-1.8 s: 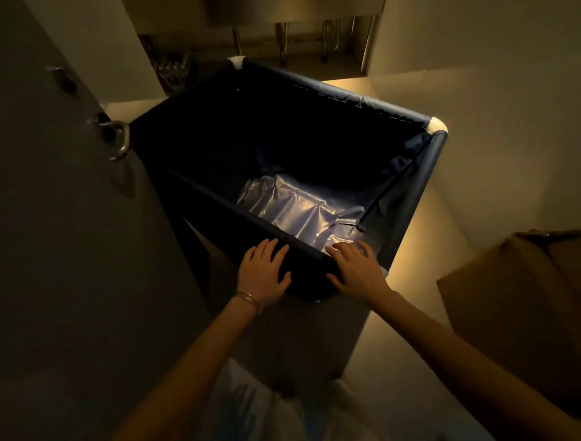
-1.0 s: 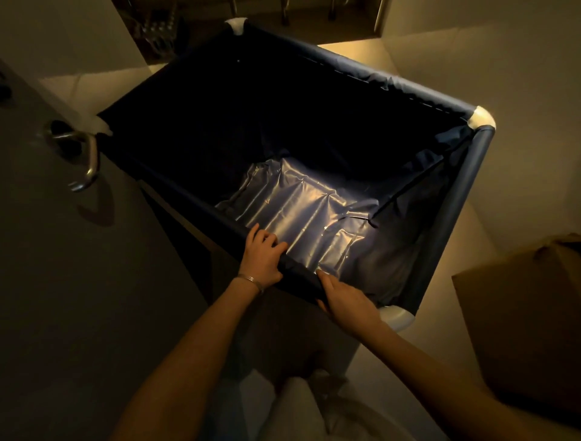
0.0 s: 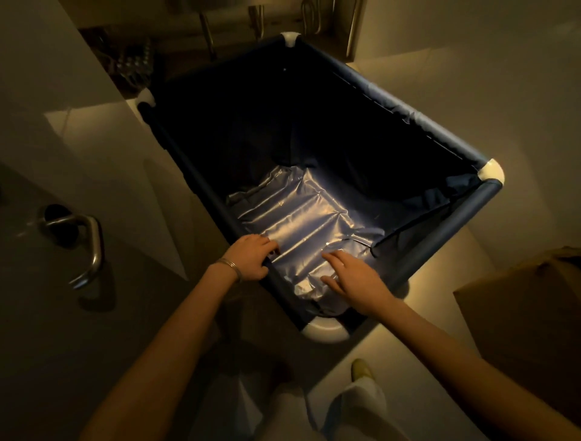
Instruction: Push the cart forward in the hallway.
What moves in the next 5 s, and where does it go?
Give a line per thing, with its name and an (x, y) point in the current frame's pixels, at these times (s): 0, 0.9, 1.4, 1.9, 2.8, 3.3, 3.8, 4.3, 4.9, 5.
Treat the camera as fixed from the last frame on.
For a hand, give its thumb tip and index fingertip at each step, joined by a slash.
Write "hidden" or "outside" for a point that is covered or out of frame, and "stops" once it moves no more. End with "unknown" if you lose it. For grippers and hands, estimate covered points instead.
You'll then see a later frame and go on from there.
empty navy fabric laundry cart: (313, 173) (348, 134) (347, 120) (351, 102) (339, 48) (316, 21) outside outside outside outside
left hand: (266, 267)/(276, 251) (390, 239)/(365, 238) (371, 229)/(348, 225) (354, 193)/(328, 190) (349, 123)/(324, 129) (334, 86)/(312, 94) (311, 56)/(295, 62) (298, 34)/(283, 42) (297, 18)/(284, 28) (301, 23)/(287, 27)
right hand: (319, 276)/(324, 256) (415, 227)/(415, 218) (394, 218)/(404, 214) (372, 191)/(379, 186) (364, 120)/(364, 116) (346, 85)/(346, 82) (326, 57)/(327, 52) (310, 26)/(309, 32) (302, 11)/(299, 16) (303, 6)/(301, 16)

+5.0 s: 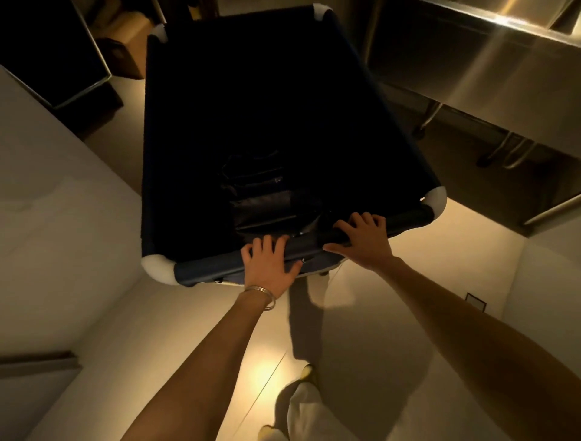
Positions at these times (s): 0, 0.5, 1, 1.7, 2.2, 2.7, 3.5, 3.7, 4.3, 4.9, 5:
empty navy fabric laundry cart: (271, 141) (276, 202) (319, 296) (384, 391) (391, 296) (386, 208) (351, 101) (336, 92) (278, 54) (232, 26) (225, 22)
left hand: (299, 259)/(282, 240) (332, 336)/(310, 302) outside/(342, 422) outside outside/(328, 406) (371, 331)/(338, 304) (377, 202)/(349, 203) (371, 184)/(346, 182) (329, 132)/(314, 129) (288, 87)/(278, 95) (283, 83)/(270, 88)
right hand: (323, 239)/(339, 231) (356, 306)/(370, 286) (400, 429)/(417, 396) outside outside/(411, 424) (389, 333)/(408, 321) (397, 188)/(398, 190) (393, 165)/(391, 167) (349, 105)/(344, 107) (303, 65)/(301, 72) (296, 51)/(294, 67)

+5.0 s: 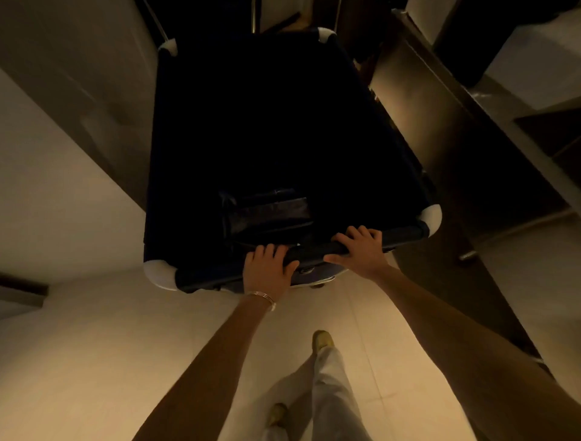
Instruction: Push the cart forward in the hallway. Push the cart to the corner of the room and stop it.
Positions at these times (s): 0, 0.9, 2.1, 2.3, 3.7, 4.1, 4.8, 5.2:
empty navy fabric laundry cart: (271, 159) (274, 150) (300, 210) (288, 187) (235, 74) (219, 50) (209, 25) (213, 27)
left hand: (294, 262)/(280, 253) (317, 247)/(294, 244) (354, 314)/(328, 303) (341, 287)/(316, 279) (256, 148)/(238, 156) (238, 119)/(224, 126) (225, 85)/(215, 96) (222, 94)/(212, 91)
right hand: (324, 252)/(334, 243) (342, 230)/(347, 222) (397, 301)/(380, 269) (379, 272)/(367, 248) (277, 146)/(288, 143) (256, 107)/(271, 118) (241, 85)/(257, 89) (253, 102)/(258, 90)

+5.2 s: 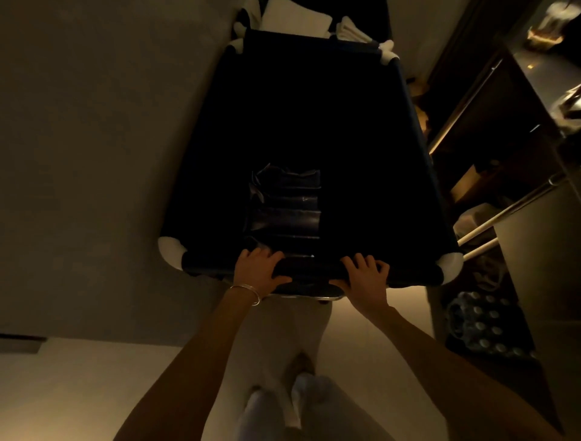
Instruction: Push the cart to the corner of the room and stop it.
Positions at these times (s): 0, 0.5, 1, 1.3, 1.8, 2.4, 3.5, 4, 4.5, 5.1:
empty navy fabric laundry cart: (310, 168) (279, 180) (263, 197) (264, 189) (271, 166) (272, 156) (320, 180) (302, 170) stops
left hand: (292, 276)/(280, 255) (249, 289)/(243, 265) (240, 315)/(237, 289) (244, 302)/(240, 277) (251, 266)/(247, 244) (253, 260)/(251, 237) (337, 278)/(324, 244) (335, 278)/(325, 255) (334, 268)/(324, 249) (342, 269)/(324, 250)
right hand: (333, 289)/(346, 270) (293, 307)/(310, 287) (283, 321)/(304, 309) (286, 309)/(305, 299) (292, 272)/(304, 252) (288, 264)/(307, 253) (405, 276)/(407, 243) (375, 280)/(374, 264) (366, 276)/(370, 254) (366, 273)/(368, 256)

